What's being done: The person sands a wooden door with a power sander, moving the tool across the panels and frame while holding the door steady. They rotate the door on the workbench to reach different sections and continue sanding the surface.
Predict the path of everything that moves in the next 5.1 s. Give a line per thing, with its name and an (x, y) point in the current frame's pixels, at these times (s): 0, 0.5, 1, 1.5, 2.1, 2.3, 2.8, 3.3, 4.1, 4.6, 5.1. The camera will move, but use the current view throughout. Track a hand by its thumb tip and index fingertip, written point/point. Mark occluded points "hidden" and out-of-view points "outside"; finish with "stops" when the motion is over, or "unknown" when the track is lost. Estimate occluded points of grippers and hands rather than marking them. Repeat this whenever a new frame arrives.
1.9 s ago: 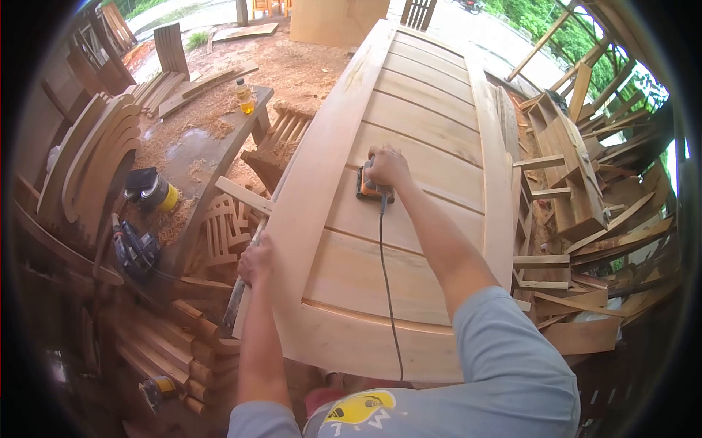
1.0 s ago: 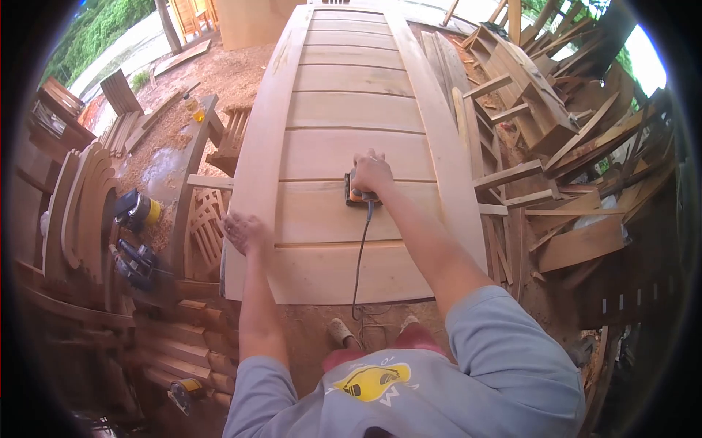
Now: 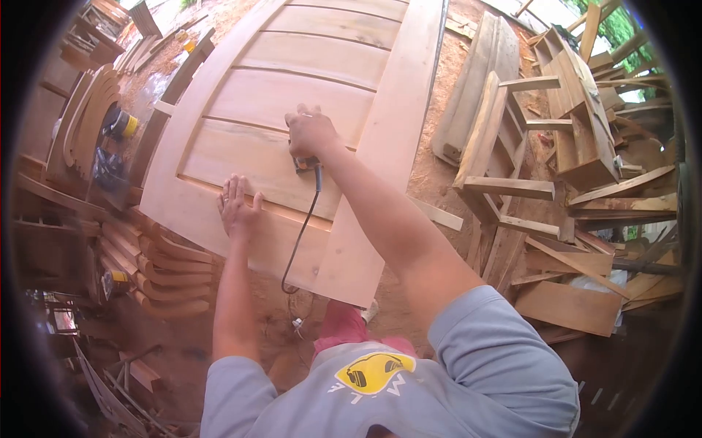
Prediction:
orange and grey corded palm sander: (306, 152) (322, 117) (368, 117) (406, 108) (423, 66) (416, 67) (400, 105) (409, 125) (397, 127) (409, 54) (415, 22)
left hand: (258, 195)/(241, 178) (255, 197)/(241, 177) (259, 199)/(250, 192) (409, 285)/(405, 293) (446, 352)/(443, 353) (456, 354)/(452, 353) (520, 250)/(519, 256) (498, 187)/(494, 201) (405, 90)/(376, 96) (417, 32)/(397, 33) (425, 7)/(414, 3)
right hand: (300, 143)/(294, 128) (313, 105)/(311, 91) (364, 107)/(354, 91) (400, 95)/(386, 82) (418, 57)/(405, 48) (413, 61)/(397, 52) (395, 100)/(377, 102) (404, 121)/(384, 125) (386, 149)/(363, 154) (407, 73)/(386, 72) (414, 30)/(398, 25)

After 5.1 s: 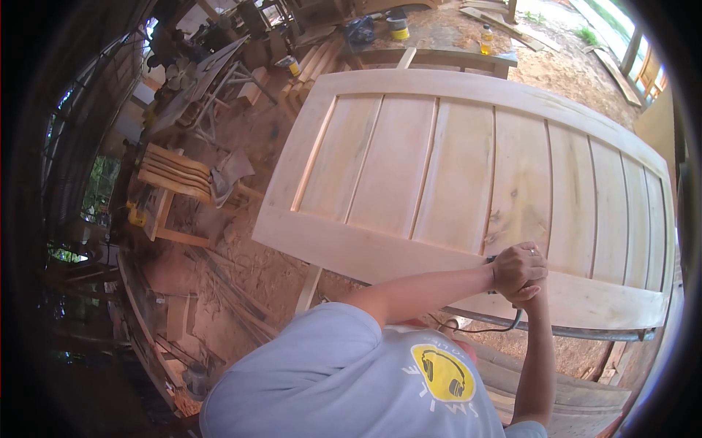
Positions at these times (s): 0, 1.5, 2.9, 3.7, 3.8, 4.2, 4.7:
orange and grey corded palm sander: (512, 279) (342, 245) (423, 257) (340, 245) (362, 244) (454, 253) (541, 272)
left hand: (535, 290)/(543, 273) (344, 230)/(348, 215) (440, 245)/(446, 230) (322, 230)/(330, 220) (346, 229)/(354, 220) (466, 235)/(472, 227) (563, 262)/(568, 259)
right hand: (505, 281)/(513, 258) (333, 247)/(324, 233) (415, 257)/(410, 239) (317, 247)/(312, 241) (342, 250)/(336, 245) (438, 252)/(436, 246) (523, 267)/(523, 257)

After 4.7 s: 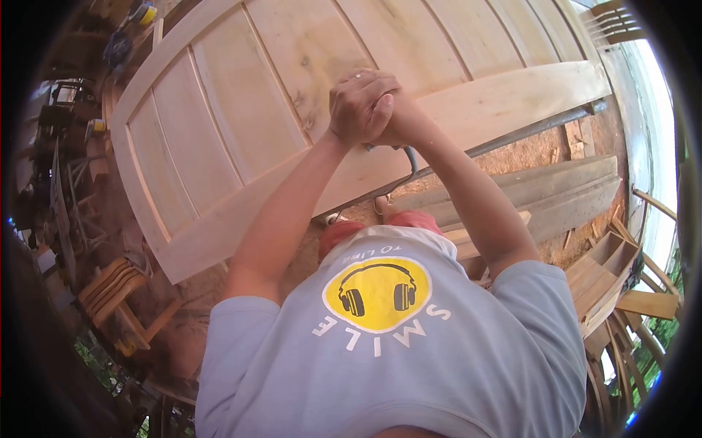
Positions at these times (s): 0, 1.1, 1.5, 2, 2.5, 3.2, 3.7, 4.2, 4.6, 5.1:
orange and grey corded palm sander: (378, 120) (228, 228) (209, 263) (294, 230) (422, 144) (277, 217) (224, 251) (309, 214) (440, 157) (531, 107)
left hand: (389, 96)/(395, 86) (204, 219)/(208, 204) (185, 266)/(188, 247) (285, 222)/(293, 206) (294, 158)/(274, 142) (233, 194)/(213, 176) (190, 214)/(184, 214) (190, 214)/(185, 215) (189, 216)/(186, 215) (210, 208)/(192, 210)
right hand: (358, 127)/(354, 115) (228, 233)/(226, 225) (215, 265)/(209, 265) (279, 227)/(272, 211) (426, 146)/(428, 111) (283, 218)/(264, 208) (220, 275)/(204, 269) (306, 224)/(303, 199) (446, 153)/(456, 128) (541, 97)/(551, 86)

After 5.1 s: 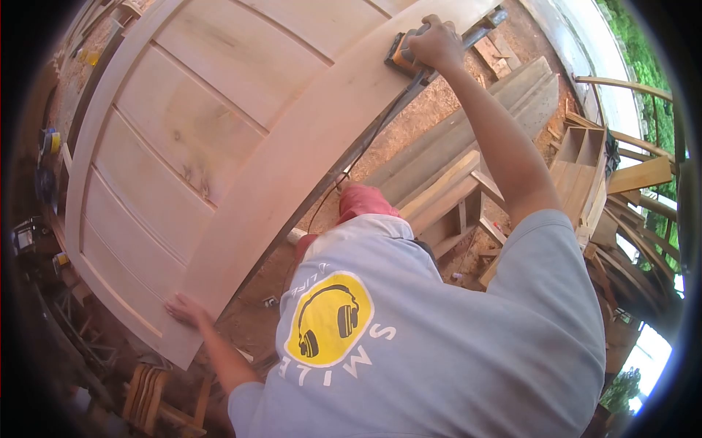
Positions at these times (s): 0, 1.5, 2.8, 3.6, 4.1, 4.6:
orange and grey corded palm sander: (410, 54) (406, 42) (382, 19) (292, 86) (388, 32) outside
left hand: (177, 293)/(164, 301) (197, 93)/(176, 80) (193, 94)/(176, 82) (192, 92)/(176, 81) (181, 101)/(168, 89) (237, 15)/(206, 25)
right hand: (415, 38)/(424, 21) (411, 26)/(419, 13) outside (285, 92)/(282, 71) (391, 25)/(392, 12) outside

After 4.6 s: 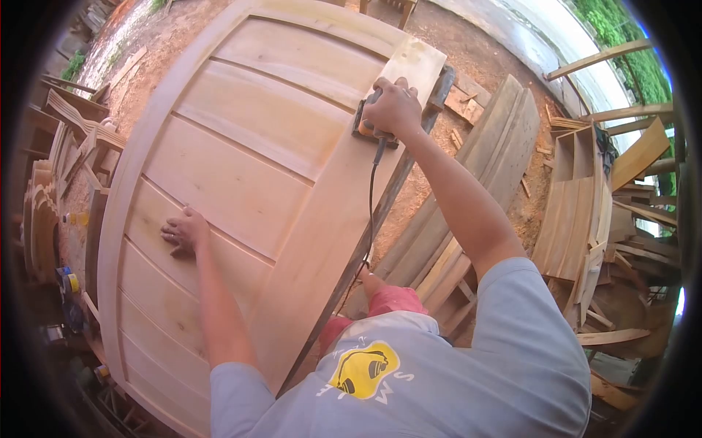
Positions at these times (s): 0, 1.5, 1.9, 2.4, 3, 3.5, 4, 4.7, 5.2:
orange and grey corded palm sander: (376, 119) (407, 33) (397, 38) (393, 45) (388, 50) (383, 54) (370, 71) (409, 66) (419, 41)
left hand: (186, 208)/(166, 222) (182, 219)/(165, 228) (181, 223)/(164, 230) (183, 217)/(166, 226) stops
right hand: (377, 107)/(379, 90) (403, 16)/(405, 8) (395, 18)/(395, 9) (392, 26)/(392, 18) (387, 32)/(386, 22) (379, 39)/(381, 26) (366, 59)/(361, 47) (411, 53)/(411, 42) (416, 23)/(417, 18)

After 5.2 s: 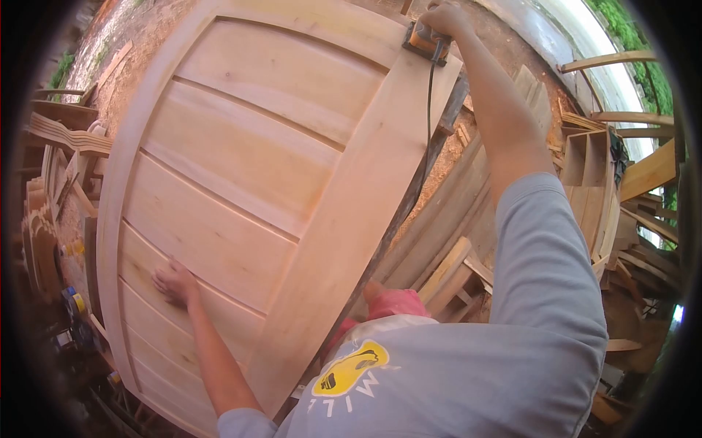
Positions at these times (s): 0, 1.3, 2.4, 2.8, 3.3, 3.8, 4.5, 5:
orange and grey corded palm sander: (428, 42) (438, 106) (419, 118) (422, 102) (389, 156) (431, 59) (431, 110) (316, 245)
right hand: (426, 18)/(426, 10) (443, 94)/(445, 75) (424, 109)/(426, 85) (426, 88)/(428, 66) (394, 150)/(395, 122) (430, 39)/(436, 26) (436, 97)/(441, 74) (319, 255)/(305, 231)

